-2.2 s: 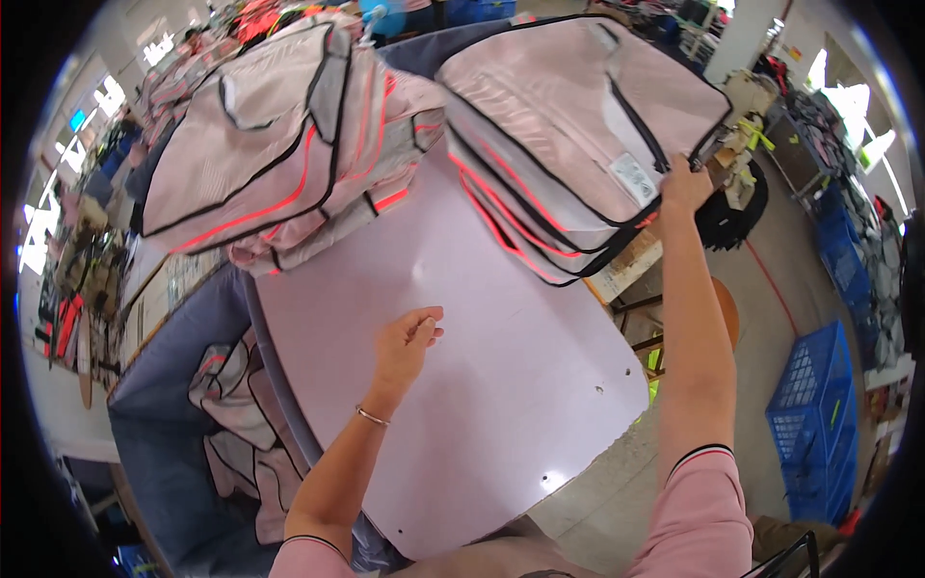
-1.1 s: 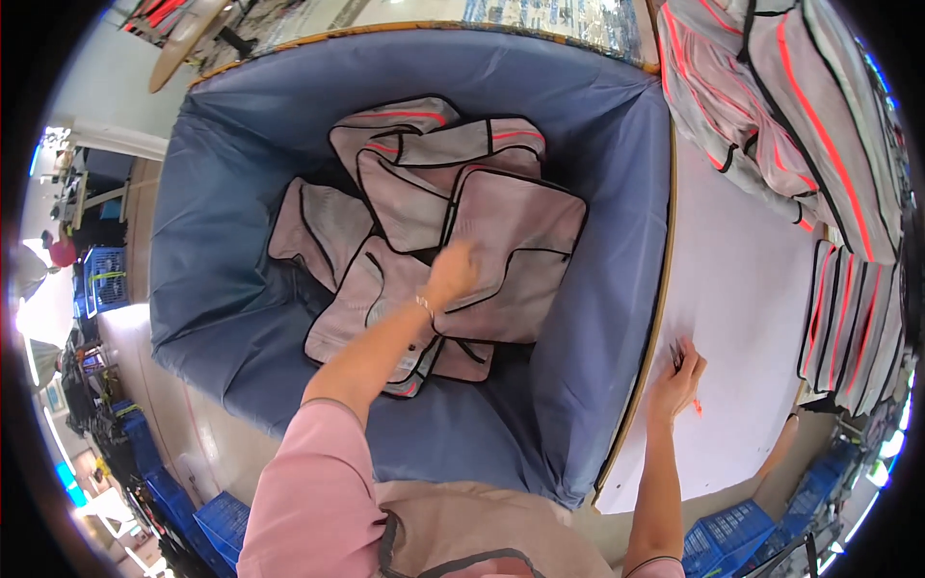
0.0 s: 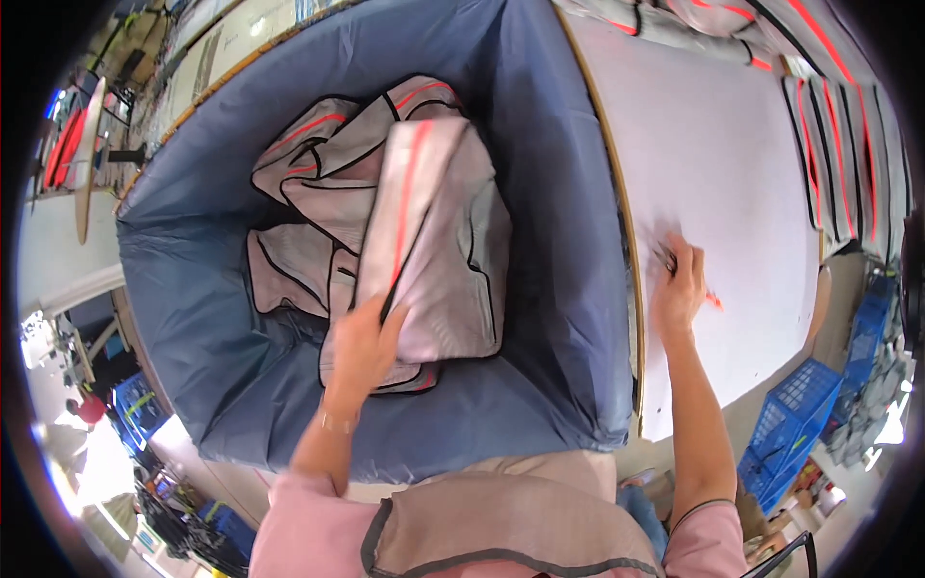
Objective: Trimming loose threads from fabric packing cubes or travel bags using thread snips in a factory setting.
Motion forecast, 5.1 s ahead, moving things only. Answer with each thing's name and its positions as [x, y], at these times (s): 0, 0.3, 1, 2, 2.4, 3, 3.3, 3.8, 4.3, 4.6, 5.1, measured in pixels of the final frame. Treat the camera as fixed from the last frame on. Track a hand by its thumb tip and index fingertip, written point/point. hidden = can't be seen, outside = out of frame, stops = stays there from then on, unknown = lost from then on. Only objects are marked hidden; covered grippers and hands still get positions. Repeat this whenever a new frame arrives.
thread snips with orange cord: [666, 257] [644, 231] [701, 339] [774, 419] [793, 445] [707, 388] [608, 409] [714, 446] [671, 427] [665, 434] [733, 461]
pink packing cube with black trim: [431, 243] [383, 281] [513, 536] [678, 313] [672, 313] [721, 328] [711, 311] [738, 341] [727, 334] [727, 332] [738, 329]
left hand: [395, 306]/[385, 309] [299, 345]/[302, 356] outside [761, 484]/[766, 482] [509, 318]/[487, 299] [582, 365]/[593, 349] [575, 371]/[578, 356] [648, 435]/[644, 398] [647, 441]/[641, 409] [641, 426]/[633, 412] [613, 393]/[610, 380]
right hand: [674, 267]/[672, 237] [650, 253]/[652, 230] [689, 339]/[682, 330] [788, 421]/[785, 406] [788, 422]/[784, 415] [682, 379]/[678, 387] [604, 409]/[633, 406] [681, 443]/[687, 458] [654, 441]/[679, 437] [657, 439]/[680, 444] [711, 460]/[728, 471]

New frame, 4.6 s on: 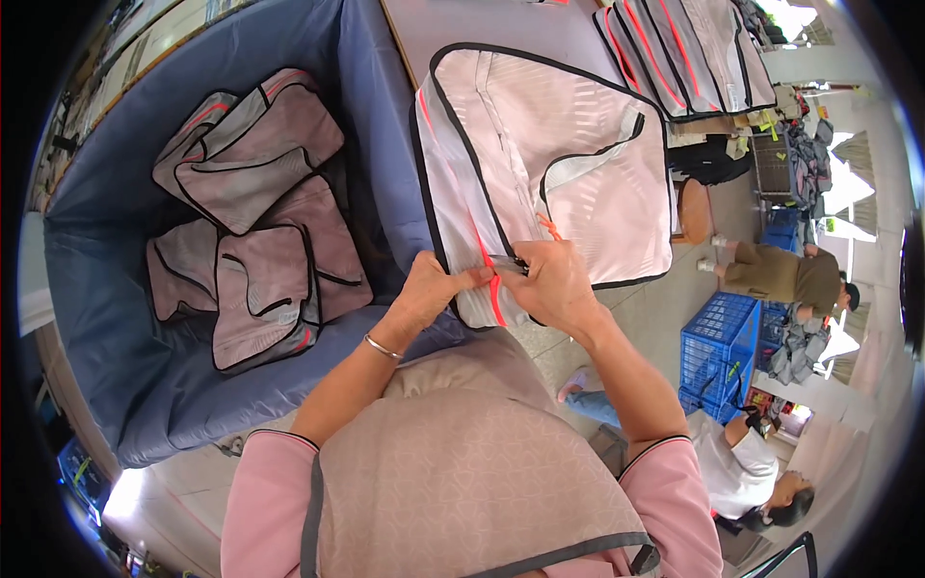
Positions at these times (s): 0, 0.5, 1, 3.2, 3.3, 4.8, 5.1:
thread snips with orange cord: [507, 264] [584, 250] [540, 330] [492, 247] [492, 247] [486, 234] [448, 228]
pink packing cube with black trim: [546, 176] [556, 165] [561, 185] [546, 191] stops
left hand: [488, 276]/[481, 273] [453, 255]/[450, 250] [425, 175]/[384, 123] [445, 255]/[449, 227] [446, 256]/[451, 228] [404, 209]/[404, 212] [417, 220]/[427, 224]
right hand: [502, 271]/[530, 274] [558, 256]/[585, 263] [531, 332]/[547, 325] [495, 259]/[512, 241] [495, 261]/[511, 243] [466, 245]/[476, 221] [456, 236]/[452, 206]

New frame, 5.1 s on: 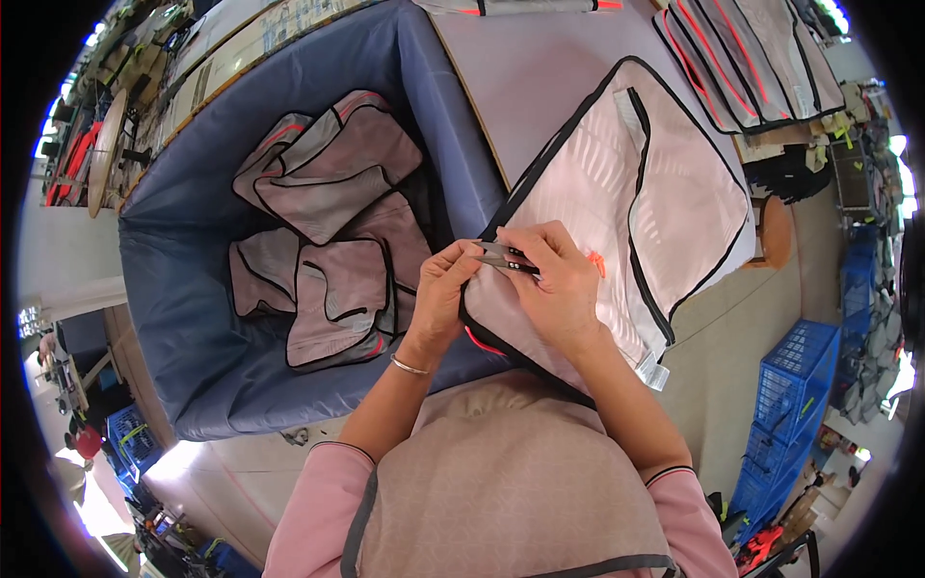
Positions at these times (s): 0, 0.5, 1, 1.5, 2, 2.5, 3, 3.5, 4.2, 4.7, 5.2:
thread snips with orange cord: [504, 257] [521, 240] [530, 255] [529, 252] [518, 241] [509, 240] [517, 235] [511, 194] [546, 244] [561, 238] [608, 266]
pink packing cube with black trim: [610, 224] [605, 226] [605, 230] [604, 232] [597, 241] [593, 243] [594, 239] [631, 219] [618, 191] [608, 191] [605, 205]
left hand: [476, 248]/[487, 251] [482, 251]/[497, 256] [491, 246]/[508, 251] [492, 248]/[509, 253] [492, 249]/[504, 260] [491, 247]/[504, 262] [490, 246]/[504, 259] [462, 237]/[472, 250] [433, 161]/[442, 158] [427, 250]/[433, 240] [533, 287]/[533, 276]
right hand: [514, 265]/[507, 236] [502, 244]/[510, 228] [535, 267]/[551, 252] [539, 266]/[552, 247] [535, 244]/[549, 230] [532, 241]/[536, 224] [530, 237]/[541, 221] [521, 202]/[517, 188] [541, 255]/[549, 249] [550, 244]/[559, 241] [592, 255]/[585, 260]

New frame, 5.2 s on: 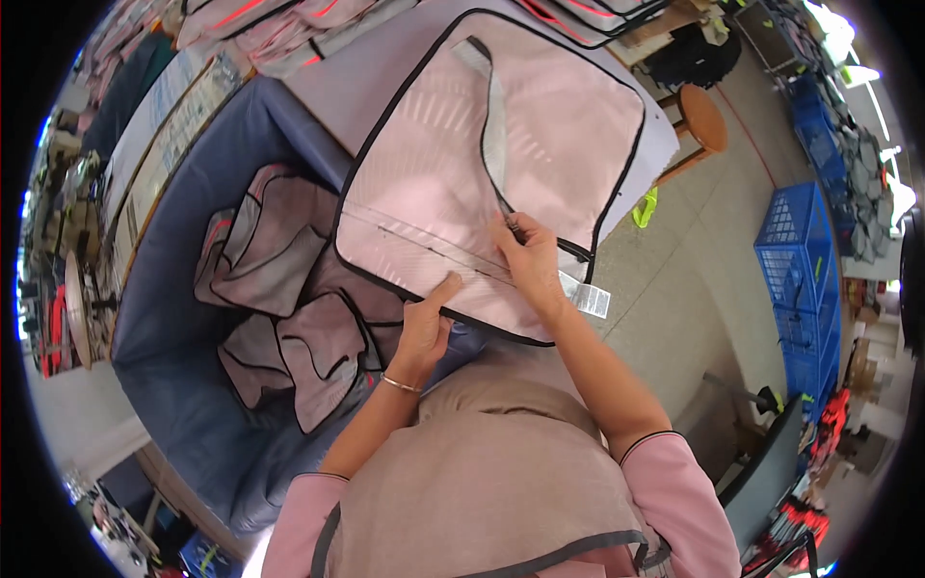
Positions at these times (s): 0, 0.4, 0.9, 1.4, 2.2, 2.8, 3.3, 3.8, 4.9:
thread snips with orange cord: [515, 228] [508, 241] [465, 250] [461, 231] [461, 223] [456, 236] [454, 237] [458, 276] [495, 248]
pink packing cube with black trim: [488, 173] [485, 182] [479, 179] [473, 182] [467, 189] [468, 192] [471, 192] [478, 177] [483, 180]
left hand: [454, 278]/[456, 268] [457, 287]/[469, 272] [427, 263]/[453, 251] [428, 259]/[464, 246] [428, 263]/[462, 251] [427, 264]/[461, 251] [432, 265]/[465, 253] [468, 289]/[484, 279] [486, 298]/[497, 284]
right hand: [493, 225]/[491, 232] [484, 251]/[496, 224] [466, 263]/[482, 245] [462, 244]/[475, 221] [459, 240]/[464, 218] [467, 247]/[470, 224] [466, 243]/[469, 225] [473, 282]/[457, 251] [500, 259]/[514, 244]

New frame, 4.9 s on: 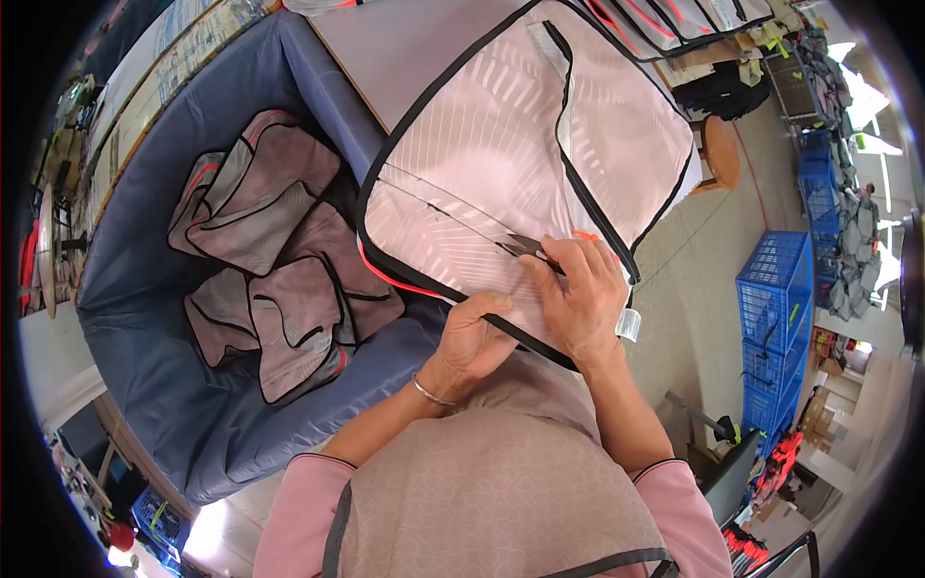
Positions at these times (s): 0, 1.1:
right hand: [530, 261]/[551, 249] [521, 248]/[530, 238]

